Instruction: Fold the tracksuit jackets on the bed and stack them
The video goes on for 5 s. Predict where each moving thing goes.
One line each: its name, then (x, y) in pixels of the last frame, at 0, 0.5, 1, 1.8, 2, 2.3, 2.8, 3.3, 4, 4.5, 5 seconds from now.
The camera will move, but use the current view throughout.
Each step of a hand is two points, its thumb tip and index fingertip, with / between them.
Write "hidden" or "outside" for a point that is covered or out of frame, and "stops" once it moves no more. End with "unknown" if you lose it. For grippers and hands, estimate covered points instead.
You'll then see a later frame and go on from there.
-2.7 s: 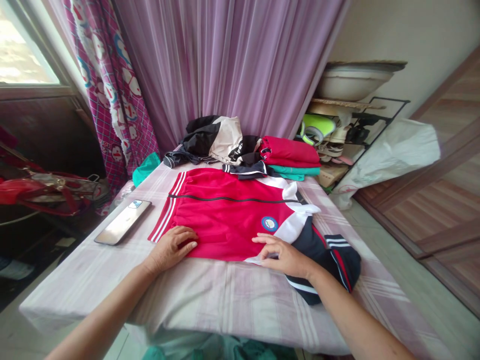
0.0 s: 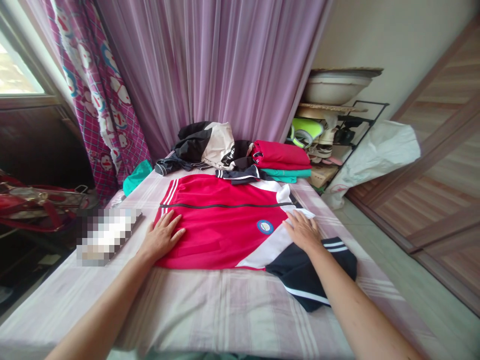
red, white and navy tracksuit jacket: (231, 224) (231, 224) (231, 224) (231, 224) (231, 224) (231, 224) (231, 224) (231, 224) (231, 222) (230, 208) (232, 207)
left hand: (182, 228)/(181, 216) (169, 227)/(170, 219) (166, 229)/(169, 223) (166, 229)/(170, 223) (165, 229)/(169, 224) (165, 230)/(169, 224) (166, 229)/(169, 223) (161, 256)/(169, 236) (149, 260)/(158, 249) (164, 202)/(162, 206) (162, 210)/(159, 215)
right hand: (286, 222)/(286, 213) (287, 222)/(285, 214) (288, 221)/(286, 214) (288, 222)/(286, 215) (288, 223)/(286, 215) (293, 220)/(289, 212) (315, 231)/(318, 229) (327, 239)/(332, 240) (323, 219)/(323, 220) (309, 147)/(310, 142) unknown

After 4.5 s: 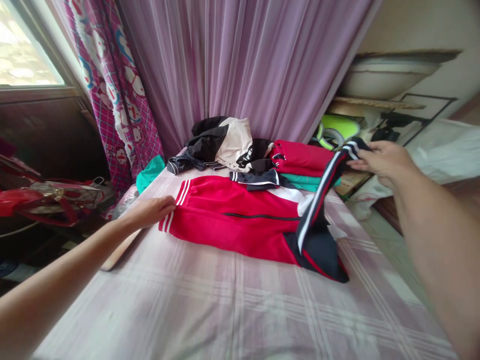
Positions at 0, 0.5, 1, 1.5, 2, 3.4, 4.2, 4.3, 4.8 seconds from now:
red, white and navy tracksuit jacket: (246, 220) (246, 216) (249, 229) (249, 230) (251, 229) (254, 230) (250, 228) stops
left hand: (174, 209)/(172, 212) (172, 217)/(168, 219) (166, 227)/(162, 225) (178, 219)/(173, 220) (177, 221)/(171, 223) (179, 222)/(175, 215) (208, 237)/(206, 221) stops

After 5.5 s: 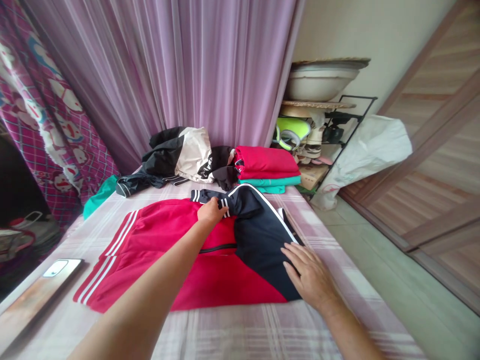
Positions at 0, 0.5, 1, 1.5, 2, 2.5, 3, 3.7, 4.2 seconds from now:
red, white and navy tracksuit jacket: (210, 253) (214, 252) (204, 252) (203, 256) (203, 251) (206, 251) (216, 260) (218, 261) (210, 262)
left hand: (227, 207)/(219, 201) (208, 193)/(207, 188) (123, 229)/(126, 227) (107, 262)/(129, 252) (166, 259)/(167, 239) (136, 253)/(141, 239) (148, 253)/(146, 242) (156, 213)/(160, 208) (151, 215)/(157, 212)
right hand: (286, 261)/(280, 249) (295, 260)/(293, 235) (304, 274)/(289, 264) (299, 274)/(280, 250) (239, 259)/(238, 240) (280, 254)/(283, 246) (295, 258)/(295, 246) (246, 190)/(246, 196) (258, 151)/(258, 157)

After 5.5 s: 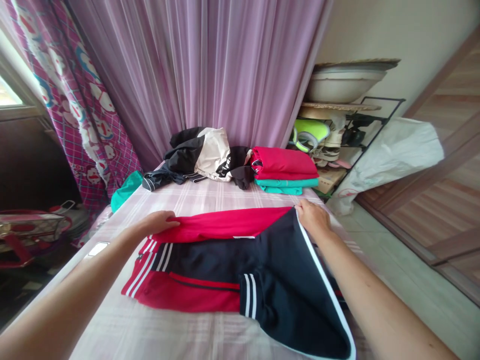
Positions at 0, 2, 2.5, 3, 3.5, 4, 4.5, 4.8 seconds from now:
red, white and navy tracksuit jacket: (236, 260) (233, 265) (230, 265) stops
left hand: (180, 223)/(174, 224) (196, 226)/(193, 218) (196, 226)/(194, 217) (207, 220)/(201, 213) (241, 234)/(234, 221) (189, 236)/(189, 224) stops
right hand: (294, 209)/(295, 210) (301, 215)/(306, 219) (294, 196)/(292, 191) (277, 227)/(278, 216) (277, 229)/(278, 218) (246, 218)/(249, 209) (286, 220)/(290, 212) (261, 223)/(262, 212)

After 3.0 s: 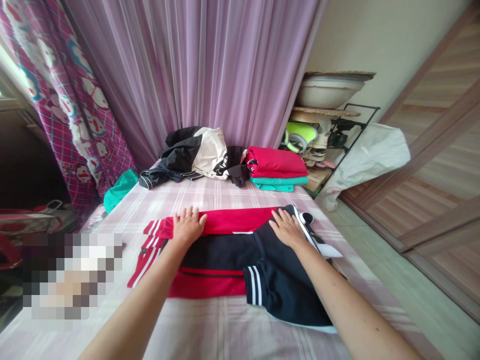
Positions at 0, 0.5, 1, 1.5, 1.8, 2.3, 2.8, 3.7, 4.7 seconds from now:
left hand: (207, 215)/(201, 209) (240, 227)/(233, 216) (191, 230)/(189, 219) (190, 230)/(188, 219) (191, 230)/(188, 219) (241, 227)/(237, 216) (213, 231)/(207, 218) (167, 225)/(157, 221) (187, 222)/(185, 213)
right hand: (272, 221)/(273, 211) (272, 223)/(273, 212) (245, 212)/(246, 204) (280, 214)/(283, 207) (258, 217)/(258, 207) (260, 232)/(258, 220) (261, 233)/(258, 221) (260, 232)/(258, 221) (268, 212)/(271, 205)

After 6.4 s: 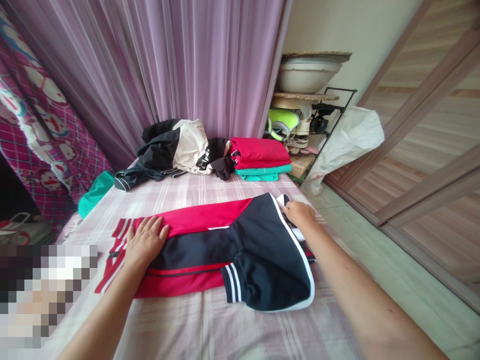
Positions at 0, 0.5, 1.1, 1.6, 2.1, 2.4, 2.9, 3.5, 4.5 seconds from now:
left hand: (166, 226)/(162, 217) (167, 226)/(161, 217) (201, 230)/(198, 218) (163, 236)/(161, 223) (163, 236)/(156, 223) (164, 235)/(158, 223) (164, 235)/(158, 223) (162, 233)/(160, 223) (230, 286)/(234, 281)
right hand: (283, 206)/(286, 210) (239, 214)/(238, 204) (251, 213)/(252, 202) (248, 209)/(249, 200) (244, 209)/(244, 200) (231, 203)/(233, 194) (248, 206)/(248, 198) (273, 210)/(269, 208) (279, 206)/(273, 207)

